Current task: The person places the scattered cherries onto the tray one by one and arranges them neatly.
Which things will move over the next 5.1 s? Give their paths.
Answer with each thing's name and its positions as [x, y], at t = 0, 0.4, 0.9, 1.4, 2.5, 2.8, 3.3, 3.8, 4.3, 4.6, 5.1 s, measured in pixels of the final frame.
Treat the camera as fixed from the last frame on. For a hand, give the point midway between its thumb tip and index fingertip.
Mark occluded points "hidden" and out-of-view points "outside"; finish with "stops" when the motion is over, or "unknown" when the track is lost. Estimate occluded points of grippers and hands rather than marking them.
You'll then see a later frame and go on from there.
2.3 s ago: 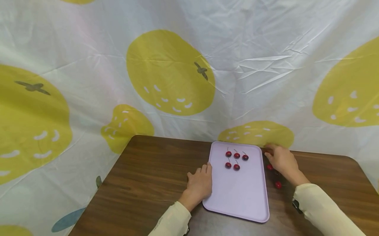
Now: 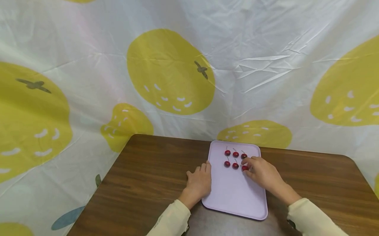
red cherry: [268, 166] [268, 166] [268, 166] [268, 166] [268, 166] [268, 166] [268, 166] [268, 166] [268, 166] [267, 164] [253, 163]
right hand: [242, 166] [241, 165] [240, 165] [240, 166] [256, 155] [268, 154] [267, 161] [265, 163] [264, 163] [264, 162] [250, 161]

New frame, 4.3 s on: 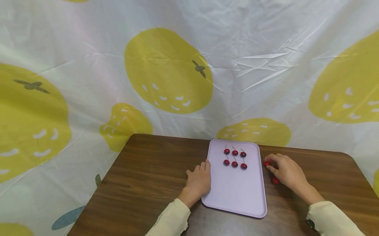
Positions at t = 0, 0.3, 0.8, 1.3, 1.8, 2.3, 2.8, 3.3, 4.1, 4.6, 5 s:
red cherry: [267, 164] [266, 162] [252, 161] [233, 166] [226, 171] [226, 175] stops
right hand: [263, 161] [263, 161] [249, 159] [231, 164] [225, 169] [224, 173] [224, 172] [225, 171] [225, 172] [237, 161] [260, 157]

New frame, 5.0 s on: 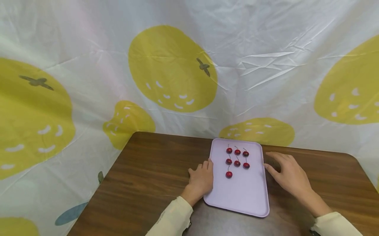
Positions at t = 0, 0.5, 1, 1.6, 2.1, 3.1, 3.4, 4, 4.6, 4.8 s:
dark red cherry: hidden hidden hidden [277, 168] [254, 169] [238, 176] stops
right hand: [264, 157] [273, 165] [273, 167] [272, 163] [252, 168] [236, 174] [235, 173] [237, 171] [260, 166] [267, 168]

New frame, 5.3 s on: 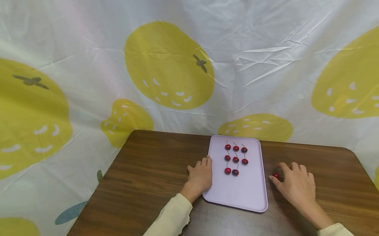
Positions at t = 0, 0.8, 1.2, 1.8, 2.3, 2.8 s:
red cherry: [276, 176] [275, 171] [262, 170] [247, 174] stops
right hand: [271, 169] [270, 170] [260, 166] [246, 171] stops

